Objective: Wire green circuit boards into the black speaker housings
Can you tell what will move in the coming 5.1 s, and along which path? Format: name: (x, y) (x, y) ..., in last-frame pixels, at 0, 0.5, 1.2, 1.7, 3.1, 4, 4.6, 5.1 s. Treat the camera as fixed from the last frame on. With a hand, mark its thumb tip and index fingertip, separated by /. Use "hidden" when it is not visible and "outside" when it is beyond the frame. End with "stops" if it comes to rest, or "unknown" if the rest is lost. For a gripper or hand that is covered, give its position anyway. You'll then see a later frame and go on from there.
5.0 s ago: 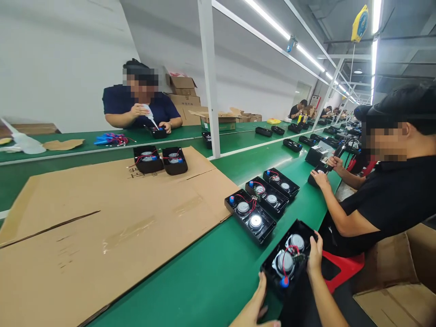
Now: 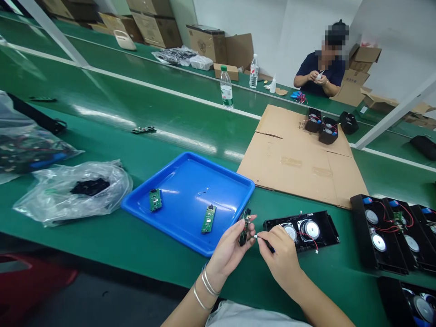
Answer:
black speaker housing: (301, 233) (301, 233) (301, 233) (299, 236) (286, 233) stops
green circuit board: (245, 228) (255, 230) (260, 235) (253, 240) (269, 235) (269, 231) stops
left hand: (247, 220)/(253, 217) (257, 234)/(250, 232) (258, 236)/(265, 228) (249, 247)/(249, 236) (275, 237)/(276, 226) (272, 232)/(276, 226) (274, 232)/(277, 229) (275, 236)/(273, 225)
right hand: (261, 236)/(255, 239) (269, 237)/(266, 248) (267, 233)/(261, 242) (312, 251)/(310, 249) (282, 231)/(281, 238) (280, 234)/(276, 238) (278, 229)/(275, 227) (293, 215)/(292, 212)

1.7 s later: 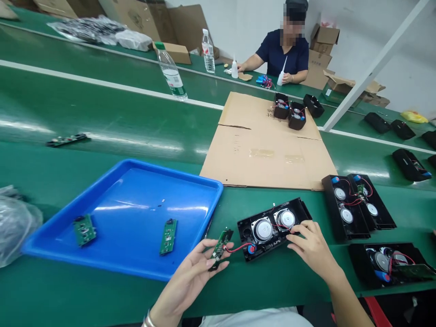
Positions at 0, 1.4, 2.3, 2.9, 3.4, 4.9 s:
black speaker housing: (275, 228) (259, 230) stops
green circuit board: (221, 248) (239, 237) (239, 233) (241, 232) (241, 233) (245, 231)
left hand: (216, 257)/(217, 244) (245, 238)/(247, 225) (241, 235)/(247, 226) (244, 234)/(248, 229) (245, 237)/(244, 225) (249, 236)/(247, 222)
right hand: (288, 240)/(286, 239) (254, 230)/(254, 236) (251, 234)/(248, 238) (250, 228)/(247, 227) (266, 209)/(265, 206) (259, 231)/(255, 236)

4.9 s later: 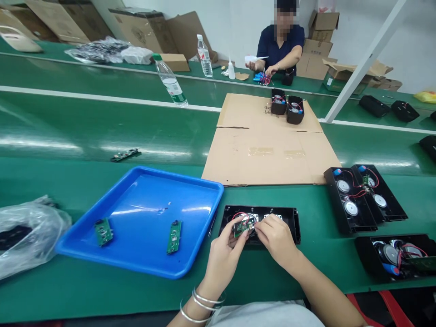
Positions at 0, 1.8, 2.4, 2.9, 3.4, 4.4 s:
black speaker housing: (260, 226) (346, 170) (393, 199) (400, 193) stops
green circuit board: (243, 227) (373, 182) hidden hidden hidden hidden
right hand: (256, 226)/(253, 231) (362, 200)/(391, 173) (403, 200)/(415, 199) (379, 188)/(374, 171) (307, 244)/(300, 226) (257, 192)/(259, 182)

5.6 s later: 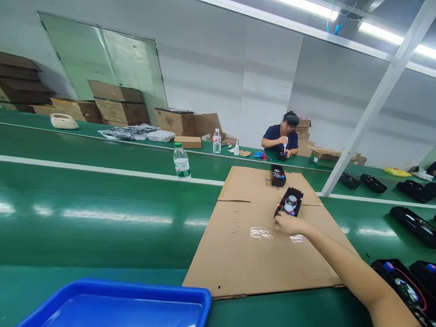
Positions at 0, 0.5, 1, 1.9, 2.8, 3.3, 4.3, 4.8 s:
black speaker housing: (290, 204) (288, 260) outside outside outside outside outside outside
right hand: (277, 224)/(277, 219) (293, 274)/(291, 276) outside unknown

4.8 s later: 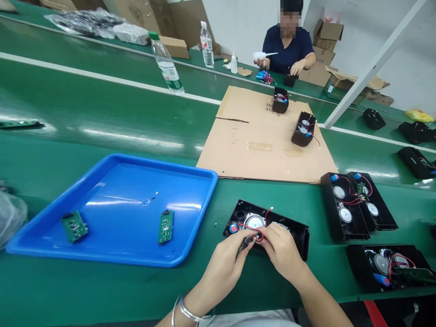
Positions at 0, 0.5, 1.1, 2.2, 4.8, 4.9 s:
green circuit board: (246, 243) (243, 237) (251, 237) (254, 235) hidden hidden
black speaker housing: (304, 129) (304, 129) (304, 129) (304, 129) (280, 199) (274, 220)
left hand: (250, 243)/(259, 236) (248, 242)/(246, 232) (256, 241)/(255, 230) (259, 238)/(259, 230) (257, 200)/(257, 202) (247, 216)/(246, 217)
right hand: (260, 237)/(253, 234) (265, 225)/(261, 222) (269, 236)/(262, 239) (268, 236)/(261, 241) unknown

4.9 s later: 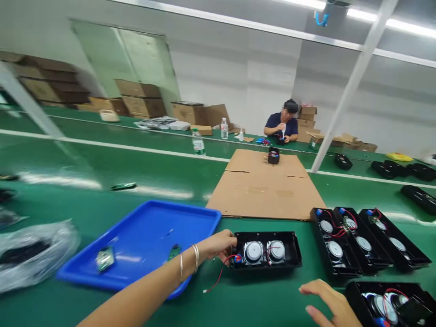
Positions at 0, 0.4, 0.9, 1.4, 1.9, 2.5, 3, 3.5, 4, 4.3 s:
black speaker housing: (264, 251) (270, 257) (270, 257) (270, 257) (270, 257) (270, 257) (259, 264) (260, 257) stops
green circuit board: (174, 253) (174, 253) (190, 251) (229, 248) (233, 249) (232, 256) (243, 275) (245, 260) (245, 252) (246, 250)
left hand: (240, 245)/(239, 246) (211, 250)/(212, 249) (192, 256)/(194, 248) (231, 261)/(237, 243) (233, 262)/(241, 249) (234, 269)/(237, 258) (249, 281)/(251, 273) (249, 262)/(250, 255) (249, 256)/(252, 253) (249, 258)/(253, 258)
right hand: (297, 301)/(288, 293) (209, 298)/(198, 304) (215, 270)/(208, 277) (240, 249)/(236, 254) (240, 249)/(236, 255) (240, 270)/(241, 252) (272, 292)/(273, 258) (269, 254)/(263, 256) (257, 258)/(254, 262) (256, 260)/(254, 266)

